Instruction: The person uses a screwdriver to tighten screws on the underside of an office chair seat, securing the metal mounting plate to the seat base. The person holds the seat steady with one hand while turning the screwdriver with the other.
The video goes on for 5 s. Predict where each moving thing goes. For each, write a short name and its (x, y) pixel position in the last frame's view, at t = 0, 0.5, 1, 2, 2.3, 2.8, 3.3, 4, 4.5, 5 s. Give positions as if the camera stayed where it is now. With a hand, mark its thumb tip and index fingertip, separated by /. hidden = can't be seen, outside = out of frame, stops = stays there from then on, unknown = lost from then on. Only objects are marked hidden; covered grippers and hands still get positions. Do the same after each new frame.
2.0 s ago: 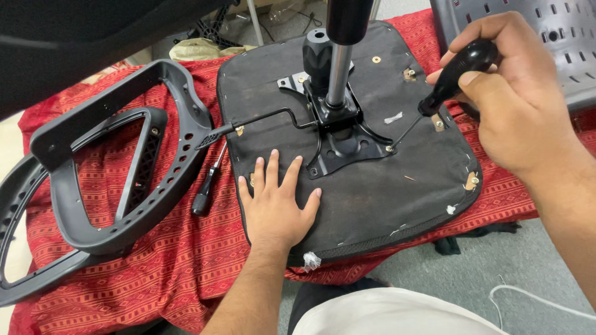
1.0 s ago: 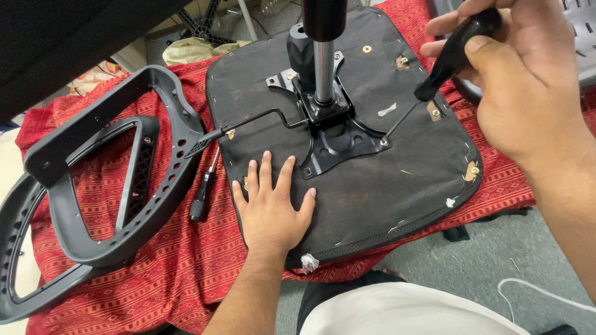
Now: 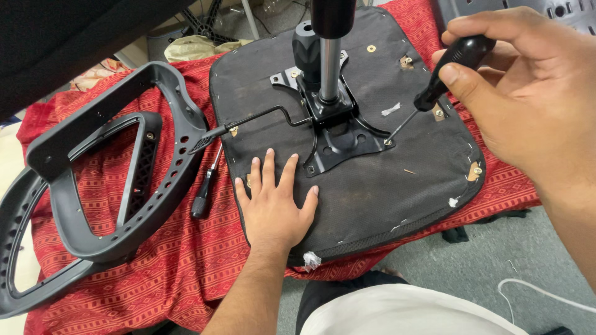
large black-handled screwdriver: (438, 86) (441, 84) (436, 85) (443, 89) (441, 93) (443, 87) (433, 87) (436, 74) (430, 71) (432, 77)
right hand: (444, 68)/(451, 31) (450, 65)/(460, 26) (446, 70)/(456, 34) (447, 74)/(457, 39) (445, 77)/(454, 40) (444, 74)/(455, 37) (439, 79)/(435, 42) (441, 39)/(451, 10) (450, 39)/(443, 17) (435, 41)/(439, 25)

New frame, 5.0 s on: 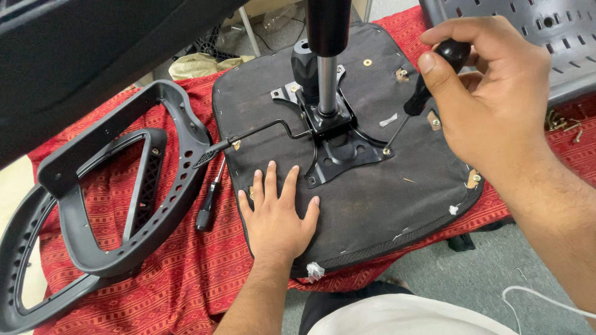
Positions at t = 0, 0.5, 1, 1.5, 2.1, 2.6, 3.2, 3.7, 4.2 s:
large black-handled screwdriver: (424, 91) (425, 90) (426, 91) (409, 103) (424, 106) (434, 96) (427, 91) (429, 84) (411, 101)
right hand: (425, 58)/(428, 43) (441, 64)/(447, 28) (457, 60)/(432, 47) (408, 77)/(402, 61) (430, 75)/(423, 69) (453, 64)/(441, 52) (445, 59)/(442, 42) (446, 53)/(440, 39) (411, 89)/(426, 56)

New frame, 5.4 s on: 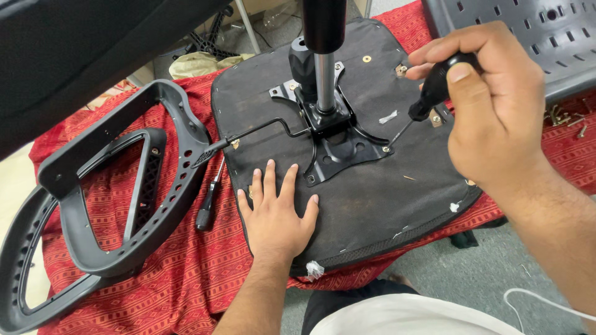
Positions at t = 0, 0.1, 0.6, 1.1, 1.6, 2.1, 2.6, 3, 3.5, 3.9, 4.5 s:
large black-handled screwdriver: (430, 97) (436, 93) (437, 95) (434, 88) (426, 90) (436, 87) (421, 88) (419, 94) (435, 95) (443, 85) (443, 85)
right hand: (460, 59)/(436, 52) (467, 57)/(447, 50) (452, 67)/(445, 51) (461, 60)/(453, 41) (445, 58)/(435, 46) (448, 63)/(468, 32) (439, 70)/(430, 40) (420, 60)/(417, 39) (446, 58)/(440, 52) (470, 52)/(455, 35) (452, 54)/(454, 35)

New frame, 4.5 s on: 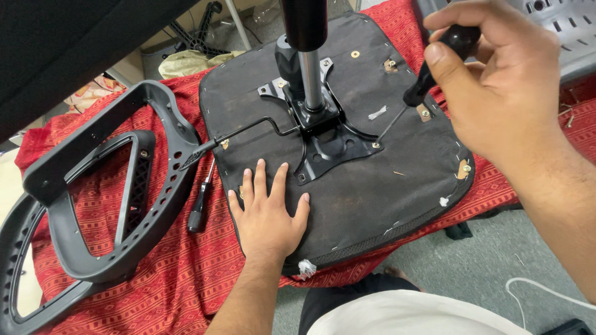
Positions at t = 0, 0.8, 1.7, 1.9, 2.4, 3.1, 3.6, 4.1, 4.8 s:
large black-handled screwdriver: (425, 81) (411, 89) (402, 96) (396, 95) (406, 94) (423, 90) (421, 93) (416, 89) (419, 98)
right hand: (433, 49)/(433, 30) (415, 53)/(406, 45) (399, 63)/(400, 53) (397, 72)/(400, 45) (433, 62)/(412, 53) (440, 61)/(425, 42) (431, 67)/(426, 50) (435, 68)/(447, 41) (437, 53)/(435, 67)

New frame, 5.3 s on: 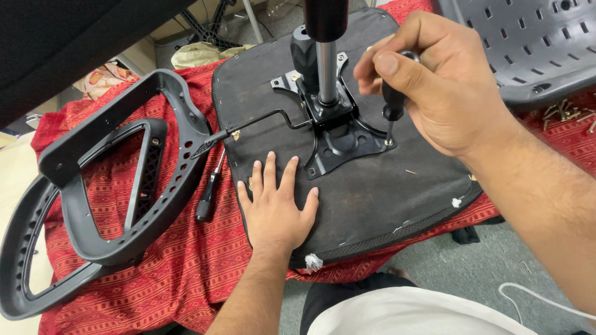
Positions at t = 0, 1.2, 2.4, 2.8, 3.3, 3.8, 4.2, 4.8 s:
large black-handled screwdriver: (394, 100) (457, 94) (431, 93) (433, 81) (424, 75) (430, 80) (425, 70) (419, 84)
right hand: (387, 56)/(382, 63) (532, 45)/(484, 82) (451, 42)/(437, 64) (464, 13)/(441, 53) (461, 7)/(434, 36) (470, 11)/(453, 51) outside/(427, 33) (436, 12)/(430, 46)

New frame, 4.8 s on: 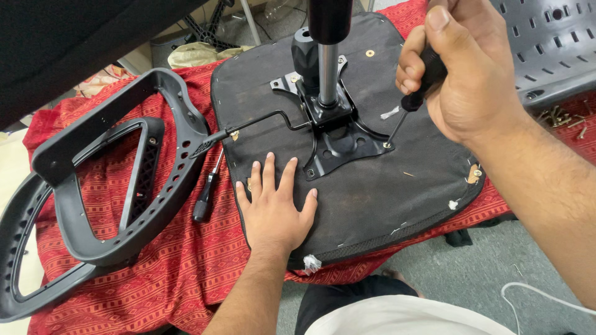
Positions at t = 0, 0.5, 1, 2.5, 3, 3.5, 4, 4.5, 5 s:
large black-handled screwdriver: (422, 87) (409, 80) (418, 89) (422, 75) (418, 81) (421, 77) (424, 82) (420, 84) (422, 88)
right hand: (440, 17)/(433, 50) (434, 10)/(399, 49) (429, 19)/(418, 70) (471, 16)/(427, 49) (463, 13)/(425, 48) outside/(429, 55) (446, 17)/(425, 54) (438, 24)/(421, 64) (439, 31)/(423, 68)

